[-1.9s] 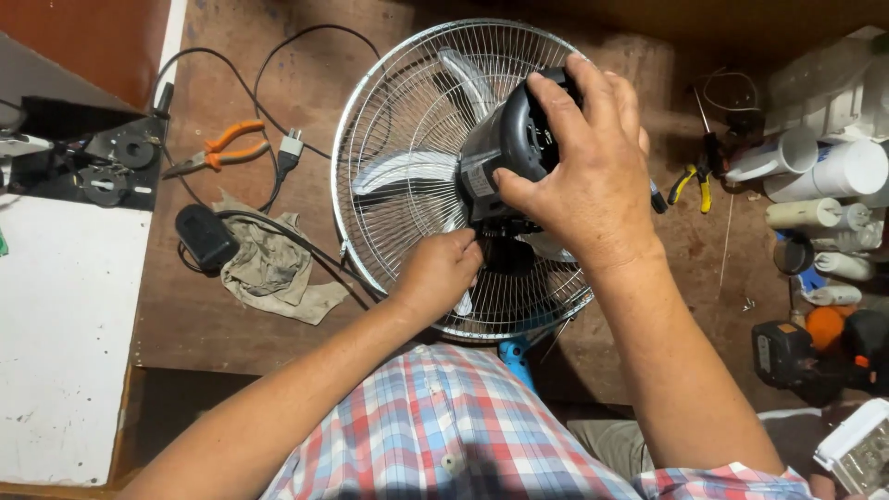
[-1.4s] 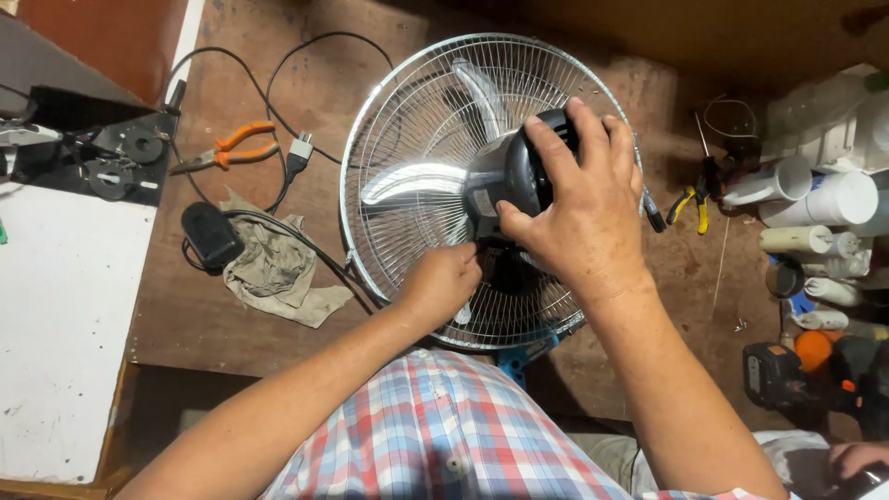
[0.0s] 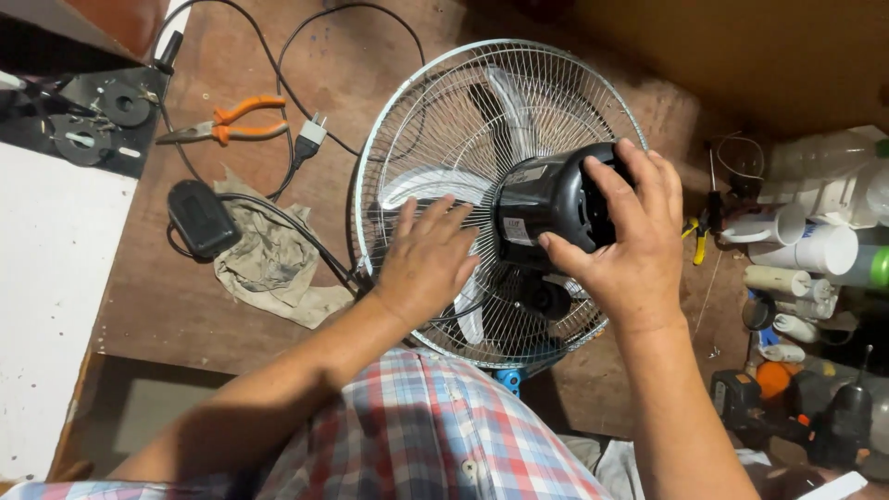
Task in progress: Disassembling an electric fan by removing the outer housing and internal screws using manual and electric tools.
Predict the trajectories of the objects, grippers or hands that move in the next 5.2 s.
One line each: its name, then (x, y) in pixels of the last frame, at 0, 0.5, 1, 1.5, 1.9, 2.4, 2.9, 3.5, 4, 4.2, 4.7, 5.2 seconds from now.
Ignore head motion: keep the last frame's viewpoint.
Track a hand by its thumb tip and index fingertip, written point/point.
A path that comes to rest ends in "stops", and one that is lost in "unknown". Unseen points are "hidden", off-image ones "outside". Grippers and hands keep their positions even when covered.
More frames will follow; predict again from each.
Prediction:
electric fan head with wire cage: (508, 203) (495, 194) (497, 189) (539, 195) (530, 203) (580, 224) (616, 207) (584, 183) (568, 152) (563, 149) (551, 156) (556, 166)
left hand: (481, 260)/(480, 232) (480, 244)/(477, 205) (454, 207)/(438, 162) (631, 236)/(639, 152) (635, 251)/(647, 159) (592, 217)/(616, 125) (542, 182)/(522, 42) (453, 130)/outside (430, 86)/outside (451, 179)/(462, 81) (438, 193)/(491, 66) (437, 186)/(484, 70)
right hand: (546, 236)/(591, 164) (541, 239)/(596, 156) (527, 230)/(606, 153) (663, 281)/(683, 260) (602, 305)/(617, 291) (610, 310)/(599, 286) (627, 323)/(641, 271) (587, 339)/(660, 253) (557, 301)/(688, 207) (555, 302)/(693, 208) (559, 300)/(711, 207) (570, 299)/(730, 211)

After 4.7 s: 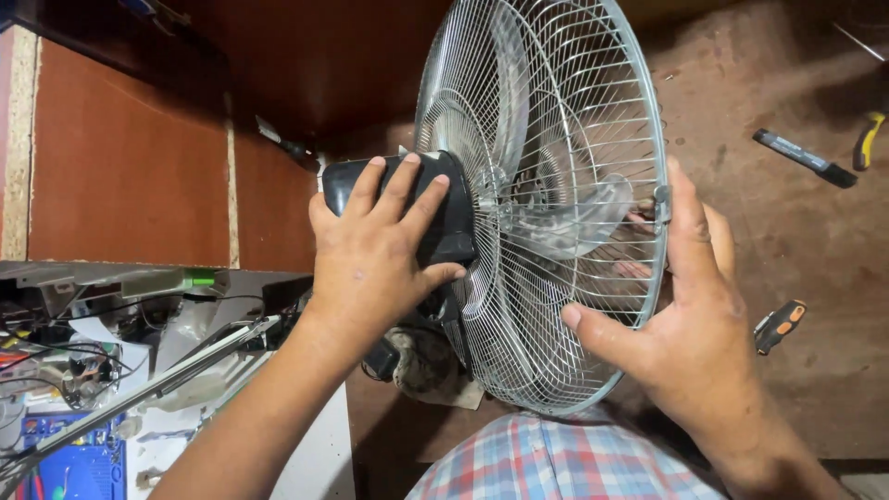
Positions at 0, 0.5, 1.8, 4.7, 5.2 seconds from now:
electric fan head with wire cage: (508, 208) (513, 215) (580, 220) (535, 240) (535, 240)
left hand: (462, 273)/(440, 177) (460, 268)/(435, 184) (479, 282)/(447, 203) (369, 372)/(360, 352) unknown
right hand: (571, 319)/(677, 164) (573, 316)/(683, 163) (728, 326)/(792, 229) (722, 250)/(744, 233) (708, 103)/(715, 91)

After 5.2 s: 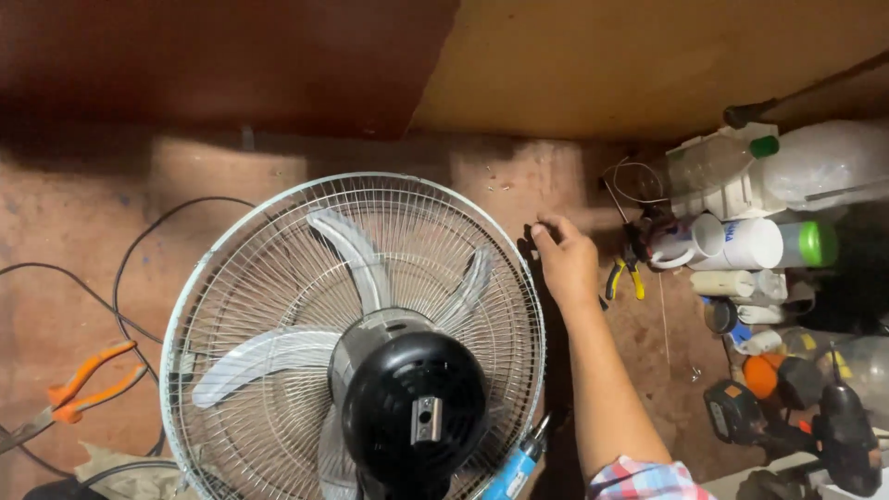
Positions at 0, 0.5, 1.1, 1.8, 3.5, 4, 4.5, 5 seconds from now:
small metal screws: hidden hidden (492, 195) (492, 196) (499, 196) (496, 195) (537, 232) hidden
right hand: (534, 231)/(537, 219) (488, 196)/(494, 179) (489, 197)/(493, 181) (492, 199)/(495, 197) (494, 201)/(494, 188) (491, 201)/(494, 190) (547, 227)/(535, 232) (555, 335)/(547, 341)

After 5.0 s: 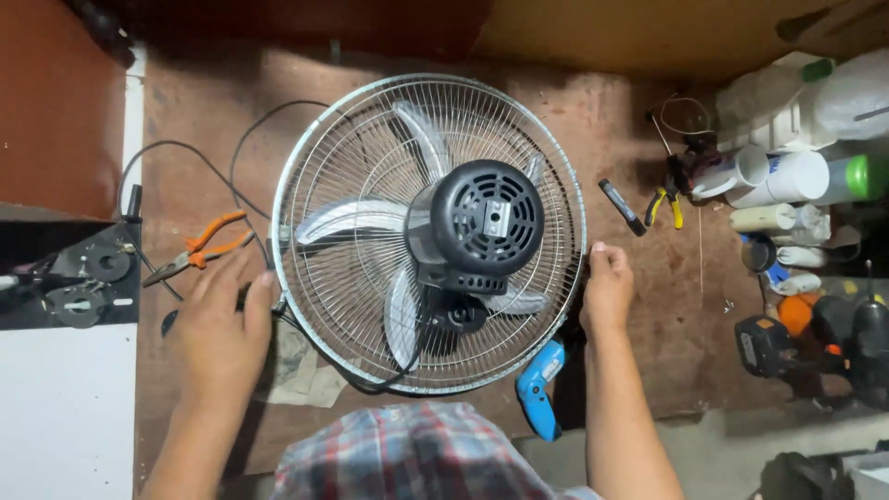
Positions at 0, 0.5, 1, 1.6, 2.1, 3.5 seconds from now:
electric fan head with wire cage: (431, 233) (423, 251) (414, 281) (411, 282) (409, 284) (401, 286)
left hand: (263, 278)/(247, 251) (308, 252)/(264, 223) (279, 295)/(245, 256) (275, 301)/(233, 264) (279, 292)/(250, 256) (427, 414)/(441, 410)
right hand: (599, 247)/(591, 255) (592, 262)/(584, 268) (582, 310)/(576, 313) (572, 309)/(569, 314) (578, 307)/(583, 300) (446, 413)/(436, 400)

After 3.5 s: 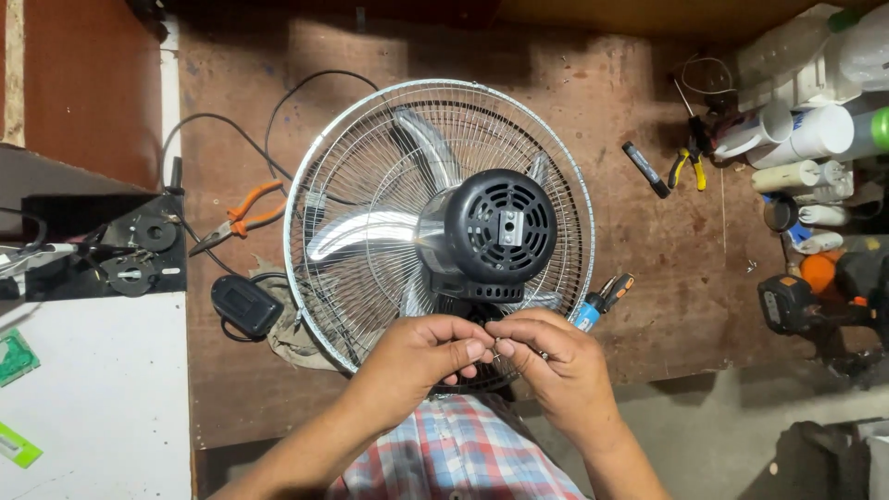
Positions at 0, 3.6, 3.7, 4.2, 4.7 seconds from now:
small metal screws: (493, 347) (121, 270) (157, 282) (366, 351) (455, 366)
left hand: (480, 347)/(492, 344) (117, 273)/(128, 275) (126, 282)/(144, 292) (350, 340)/(364, 351) (449, 366)/(446, 379)
right hand: (501, 342)/(490, 332) (548, 365)/(550, 348) (544, 366)/(548, 344) (376, 393)/(378, 360) (464, 374)/(455, 361)

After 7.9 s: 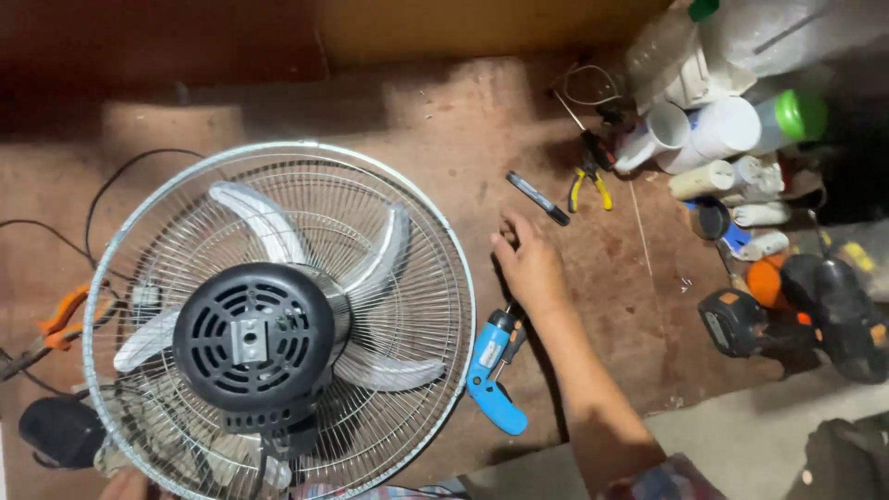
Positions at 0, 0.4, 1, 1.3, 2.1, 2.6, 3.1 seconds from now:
small metal screws: hidden hidden hidden hidden (39, 467) outside outside
single small screw: (442, 103) (422, 95) (429, 128) (432, 151) outside outside hidden
right hand: (493, 240)/(504, 218) (424, 116)/(429, 110) (433, 98)/(443, 102) (448, 141)/(453, 143) (54, 453)/(71, 433) (11, 358)/(6, 344) (34, 495)/(31, 485)

